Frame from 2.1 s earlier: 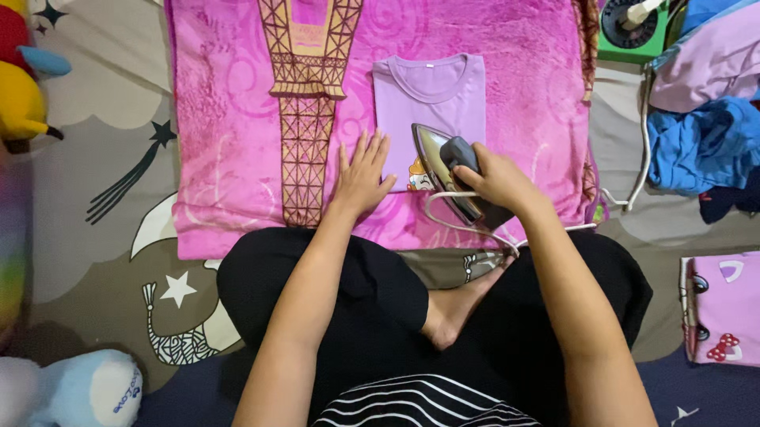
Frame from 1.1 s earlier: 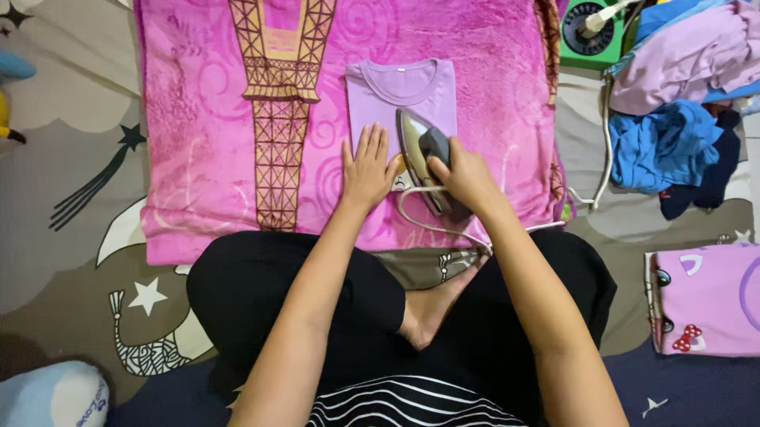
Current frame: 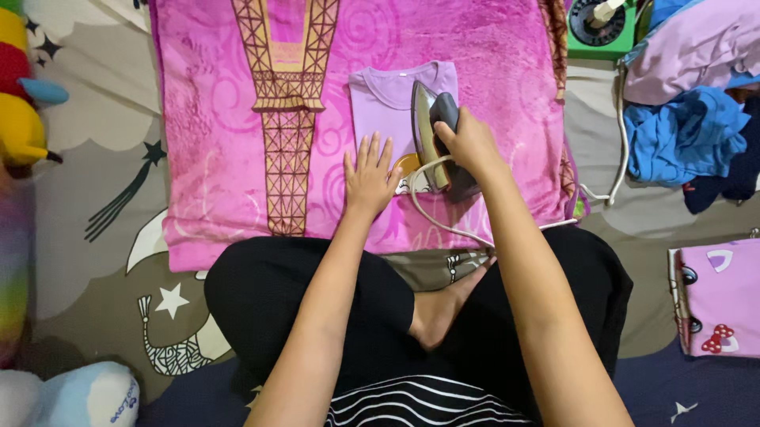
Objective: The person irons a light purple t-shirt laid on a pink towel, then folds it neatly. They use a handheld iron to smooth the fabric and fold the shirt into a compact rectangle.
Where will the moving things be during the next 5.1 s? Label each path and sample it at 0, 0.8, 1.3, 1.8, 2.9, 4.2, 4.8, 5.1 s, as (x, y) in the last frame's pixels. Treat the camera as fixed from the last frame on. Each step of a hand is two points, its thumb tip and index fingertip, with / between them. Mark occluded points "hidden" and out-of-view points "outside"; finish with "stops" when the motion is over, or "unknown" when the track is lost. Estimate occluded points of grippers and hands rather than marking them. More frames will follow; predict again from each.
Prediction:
grey electric iron: (442, 139) (459, 134) (459, 151) (457, 126) (458, 132) (440, 128) (428, 111) (436, 148)
left hand: (398, 170)/(388, 139) (417, 166)/(409, 133) (415, 166)/(408, 133) (415, 168)/(406, 133) (416, 168)/(408, 133) (412, 167)/(399, 132) (404, 167)/(393, 134) (406, 165)/(392, 133)
right hand: (438, 124)/(458, 119) (460, 110)/(474, 118) (455, 130)/(472, 137) (454, 98)/(475, 102) (464, 118)/(476, 122) (435, 111)/(451, 107) (419, 89)/(437, 83) (432, 133)/(448, 132)

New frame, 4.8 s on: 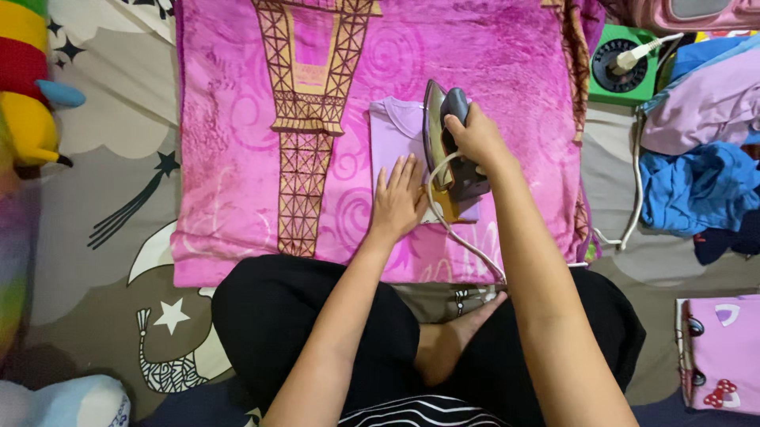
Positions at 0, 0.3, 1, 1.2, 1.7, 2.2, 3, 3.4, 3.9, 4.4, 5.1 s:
grey electric iron: (454, 140) (459, 178) (448, 140) (451, 155) (441, 165) (439, 169) (409, 147) (411, 163) (426, 186) (430, 182) (488, 201)
left hand: (425, 193)/(416, 160) (427, 191)/(415, 158) (422, 191)/(407, 158) (422, 190)/(406, 157) (418, 192)/(402, 156) (410, 187)/(394, 153) (396, 198)/(377, 160) (397, 197)/(375, 155) (387, 190)/(365, 153) (386, 182)/(371, 145) (416, 204)/(413, 168)
right hand: (448, 118)/(465, 113) (457, 164)/(473, 163) (441, 116)/(460, 109) (447, 139)/(465, 138) (432, 150)/(450, 140) (430, 155)/(453, 146) (398, 128)/(419, 120) (405, 148)/(426, 139) (414, 174)/(430, 155) (421, 170)/(436, 158) (483, 188)/(503, 180)

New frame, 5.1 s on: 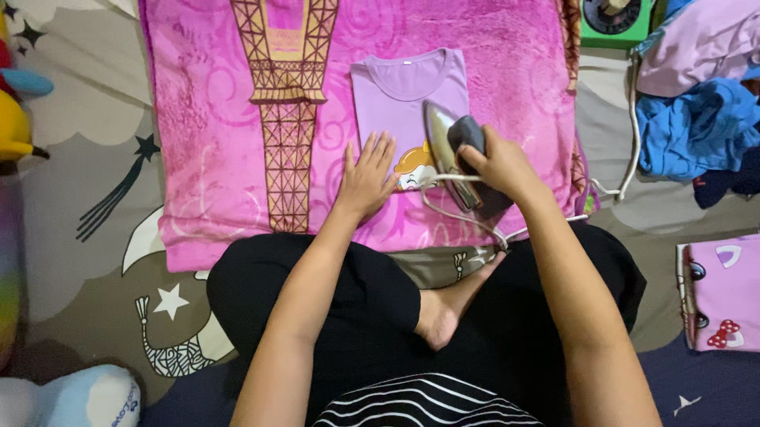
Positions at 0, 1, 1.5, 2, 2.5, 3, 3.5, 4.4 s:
grey electric iron: (465, 161) (481, 140) (536, 167) (658, 91) (617, 86) (653, 99) stops
light purple princess-print t-shirt: (413, 122) (413, 122) (413, 122) (413, 122) (413, 122) (413, 122) (422, 136) (615, 189)
left hand: (396, 174)/(390, 137) (420, 158)/(415, 122) (417, 158)/(411, 122) (418, 155)/(408, 118) (410, 154)/(399, 118) (390, 146)/(369, 115) (374, 146)/(363, 129) (507, 132)/(522, 100)
right hand: (460, 149)/(480, 140) (469, 122)/(489, 120) (513, 150)/(515, 147) (569, 115)/(582, 81) (539, 116)/(549, 91) (462, 130)/(468, 119) (454, 137)/(455, 125) (593, 186)/(607, 157)

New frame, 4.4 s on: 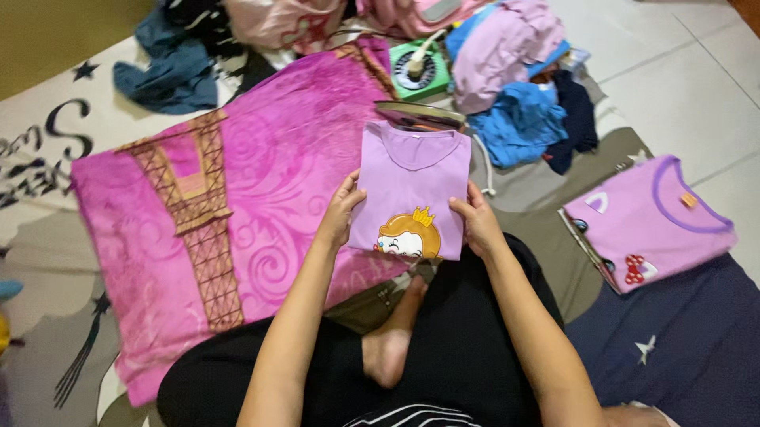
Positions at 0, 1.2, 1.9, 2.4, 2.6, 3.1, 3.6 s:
light purple princess-print t-shirt: (411, 192) (655, 207) (655, 203) (689, 164) stops
left hand: (364, 192)/(367, 169) (555, 200)/(572, 185) (519, 215)/(547, 189) (505, 202)/(520, 171) (491, 189)/(504, 157) (479, 169)/(489, 137) (477, 162)/(484, 129)
right hand: (451, 201)/(453, 177) (617, 264)/(634, 251) (603, 262)/(639, 267) (579, 234)/(625, 221) (554, 208)/(582, 187) (523, 147)/(547, 127) (528, 116)/(531, 116)

